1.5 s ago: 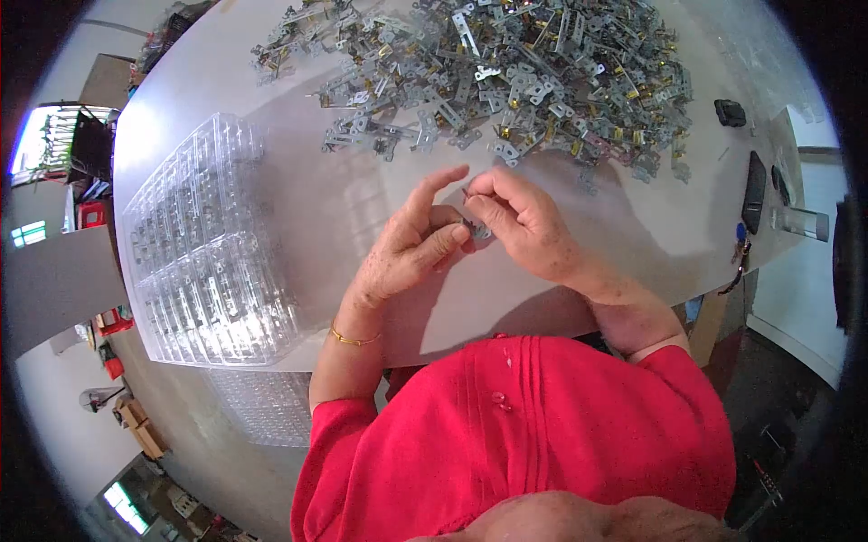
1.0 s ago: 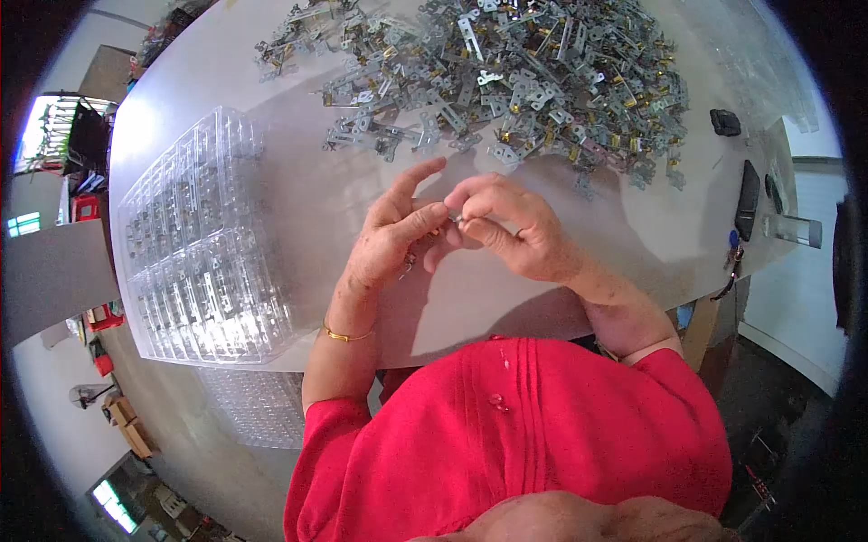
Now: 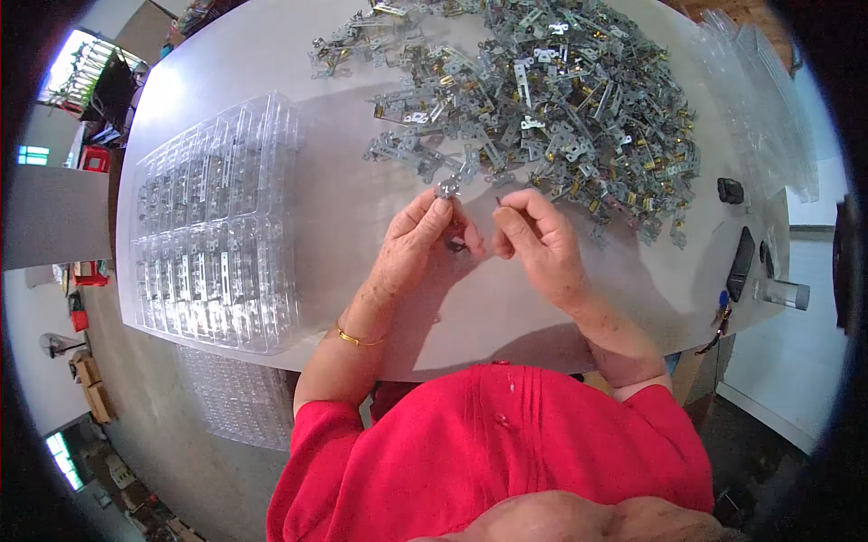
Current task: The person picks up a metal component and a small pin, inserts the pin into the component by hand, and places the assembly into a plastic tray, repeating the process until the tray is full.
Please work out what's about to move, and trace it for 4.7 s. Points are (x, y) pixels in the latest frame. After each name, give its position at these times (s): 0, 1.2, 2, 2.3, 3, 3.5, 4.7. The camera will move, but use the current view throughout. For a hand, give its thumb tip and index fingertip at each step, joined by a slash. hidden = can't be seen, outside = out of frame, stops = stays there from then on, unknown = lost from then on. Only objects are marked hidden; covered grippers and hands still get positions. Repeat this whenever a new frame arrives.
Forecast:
grey metal bracket component: (452, 214) (449, 217) (434, 217) (444, 213) (466, 235) (461, 228) (458, 213)
small thin metal pin: (499, 202) (465, 198) (471, 199) (473, 201) (478, 212) (482, 202) (477, 213)
left hand: (445, 201)/(462, 218) (461, 218)/(448, 221) (429, 197)/(440, 222) (440, 201)/(447, 224) (476, 247)/(462, 243) (471, 240)/(458, 225) (471, 234)/(463, 199)
right hand: (500, 218)/(496, 218) (477, 213)/(479, 202) (480, 214)/(478, 211) (481, 217)/(484, 214) (490, 220)/(483, 216) (490, 213)/(483, 205) (494, 222)/(493, 214)

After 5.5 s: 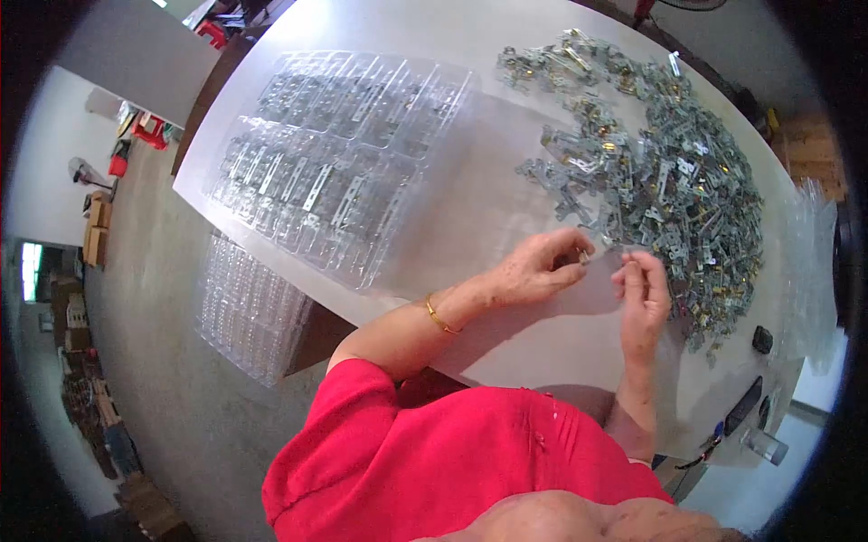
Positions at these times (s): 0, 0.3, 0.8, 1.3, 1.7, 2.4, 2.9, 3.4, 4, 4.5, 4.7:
grey metal bracket component: (586, 253) (600, 274) (599, 261) (483, 225) (364, 219) (379, 211) stops
small thin metal pin: (625, 252) (621, 258) (629, 255) (579, 263) (568, 265) stops
left hand: (582, 275)/(589, 254) (585, 294)/(592, 280) (585, 280)/(583, 261) (459, 259)/(454, 242) (361, 230)/(351, 224) (371, 228)/(360, 226) (378, 231)/(362, 233) (377, 234)/(363, 235) (328, 204)/(314, 200) (336, 205)/(317, 195) (337, 204)/(315, 197)
right hand: (629, 266)/(623, 258) (628, 267)/(622, 257) (635, 267)/(630, 254) (584, 275)/(577, 269) (574, 274)/(572, 270) stops

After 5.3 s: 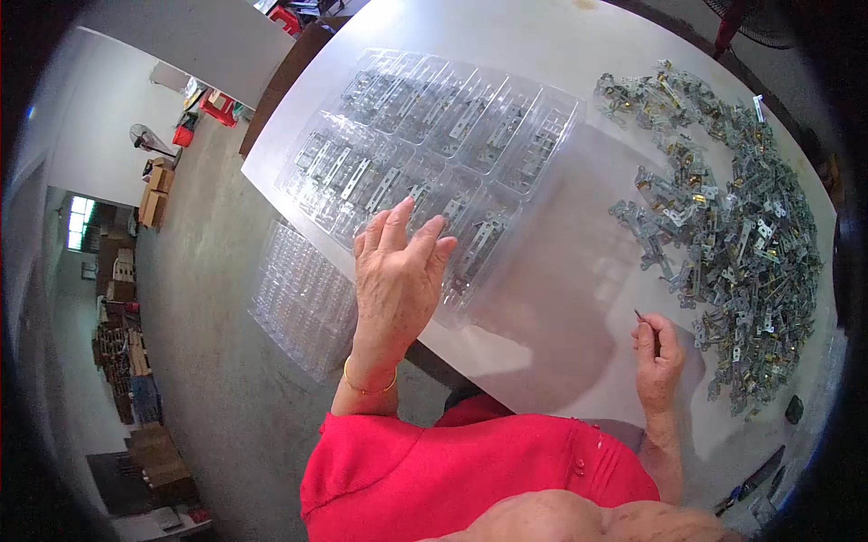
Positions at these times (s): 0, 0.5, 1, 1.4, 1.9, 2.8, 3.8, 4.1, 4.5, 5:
small thin metal pin: (639, 316) (638, 316) (639, 316) (638, 317) (637, 317) (637, 318) (664, 316) (667, 315) (682, 314) (666, 316)
grey metal bracket component: (636, 232) (636, 232) (636, 232) (636, 232) (636, 232) (636, 232) (642, 236) (640, 257) (641, 299) (640, 303)
left hand: (451, 240)/(437, 221) (448, 244)/(432, 223) (547, 414)/(526, 413) (561, 511)/(534, 519) (551, 513)/(528, 527) (582, 457)/(576, 486) (635, 254)/(655, 246) (641, 257)/(652, 248) (659, 293)/(662, 295) (647, 302)/(657, 300)
right hand: (644, 326)/(643, 324) (645, 326)/(644, 322) (644, 327)/(644, 322) (642, 329)/(643, 321) (642, 328)/(643, 320) (642, 329)/(644, 322) (667, 331)/(662, 327) (670, 330)/(665, 325) (682, 330)/(675, 325) (665, 330)/(665, 325)

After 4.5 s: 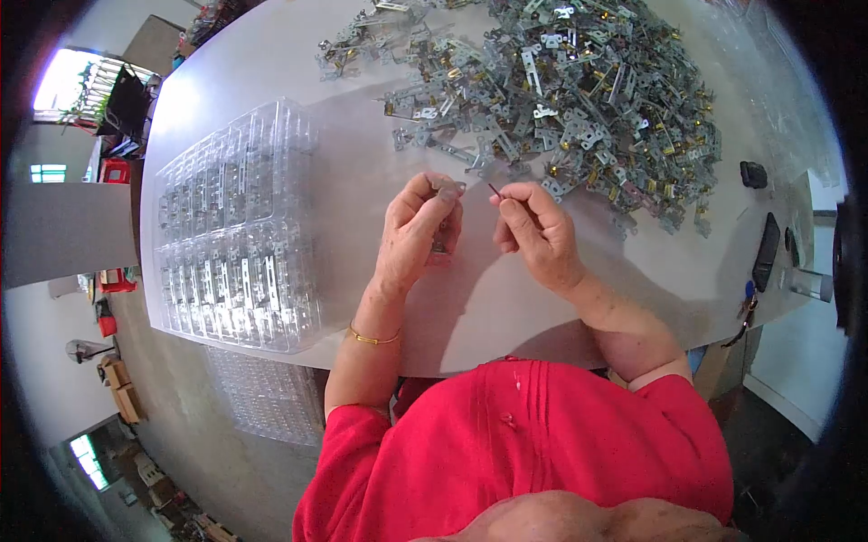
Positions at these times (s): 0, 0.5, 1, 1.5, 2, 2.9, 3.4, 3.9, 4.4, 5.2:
small thin metal pin: (495, 191) (482, 206) (478, 208) (474, 205) (515, 185) (483, 204) (481, 205) (498, 209) (498, 207) (492, 198)
grey metal bracket component: (445, 210) (459, 210) (452, 209) (476, 214) (504, 223) (454, 209) (481, 219) (473, 216) (470, 219) (456, 213)
left hand: (447, 193)/(457, 191) (456, 206)/(469, 195) (447, 208)/(458, 185) (465, 223)/(453, 185) (478, 232)/(473, 226) (449, 211)/(447, 202) (463, 225)/(464, 213) (463, 227)/(460, 216) (446, 205)/(464, 204) (452, 203)/(464, 187)
right hand: (506, 206)/(498, 206) (491, 218)/(488, 214) (491, 221)/(489, 203) (488, 219)/(479, 206) (515, 201)/(510, 197) (493, 216)/(494, 211) (501, 209)/(485, 210) (506, 214)/(499, 206) (508, 215)/(504, 206) (500, 211)/(498, 208)

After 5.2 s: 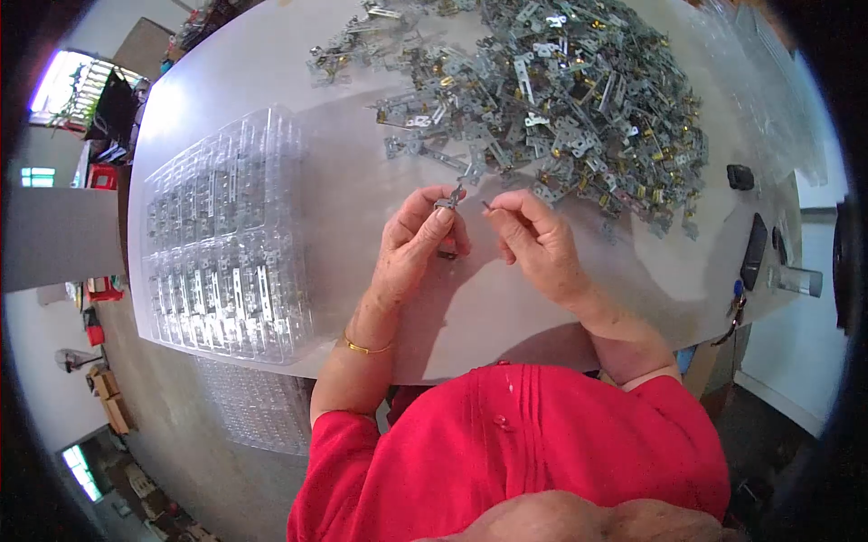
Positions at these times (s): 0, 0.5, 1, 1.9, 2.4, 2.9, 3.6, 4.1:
small thin metal pin: (486, 206) (478, 214) (480, 215) (478, 210) (477, 210) (475, 217) (494, 201) (506, 188)
grey metal bracket component: (449, 221) (456, 217) (461, 226) (449, 225) (462, 229) (468, 247) (475, 227) (482, 221)
left hand: (446, 211)/(457, 195) (458, 215)/(464, 206) (470, 230)/(466, 208) (451, 210)/(453, 206) (466, 232)/(455, 211) (482, 250)/(462, 176) (466, 246)/(472, 197) (475, 250)/(476, 194)
right hand: (494, 219)/(492, 216) (489, 227)/(493, 221) (489, 230)/(490, 215) (492, 224)/(491, 217) (496, 223)/(488, 215) (488, 227)/(485, 218) (504, 211)/(494, 204) (515, 202)/(512, 189)

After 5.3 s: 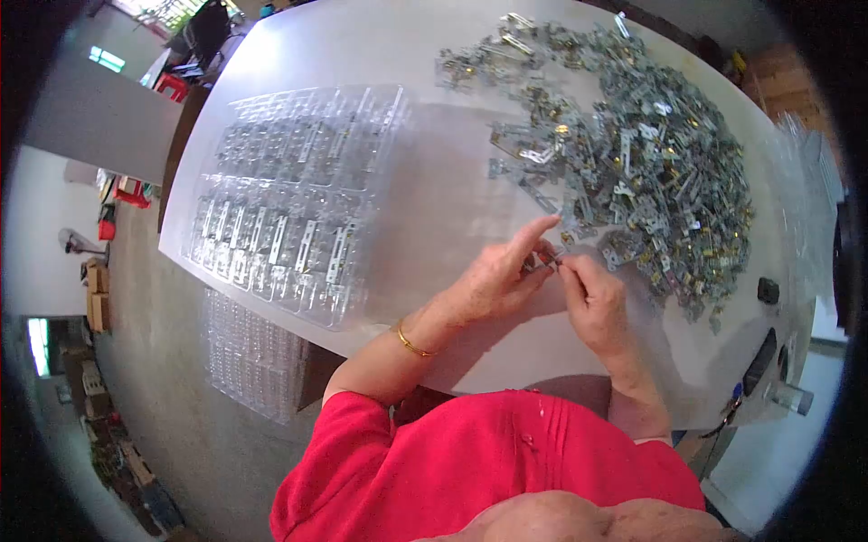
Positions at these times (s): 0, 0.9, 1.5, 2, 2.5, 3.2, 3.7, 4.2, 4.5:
small thin metal pin: (559, 263) (584, 241) (539, 262) (537, 266) (535, 269) (537, 270) (537, 269) (537, 262) (540, 260)
grey metal bracket component: (541, 263) (564, 261) (485, 214) (360, 126) (362, 134) (369, 132) (372, 147) stops
left hand: (543, 274)/(549, 219) (553, 281)/(546, 259) (470, 251)/(459, 232) (361, 133)/(351, 138) (361, 139)/(348, 144) (369, 145)/(354, 149) (328, 135)/(317, 141) (176, 320)/(176, 320) (239, 361)/(237, 359)
right hand: (566, 270)/(568, 264) (591, 252)/(585, 242) (550, 273)/(548, 269) (549, 275)/(551, 271) (548, 276)/(551, 271) (551, 275)/(554, 272) (551, 274)/(551, 271) (547, 272)/(543, 267) (548, 270)/(543, 264)

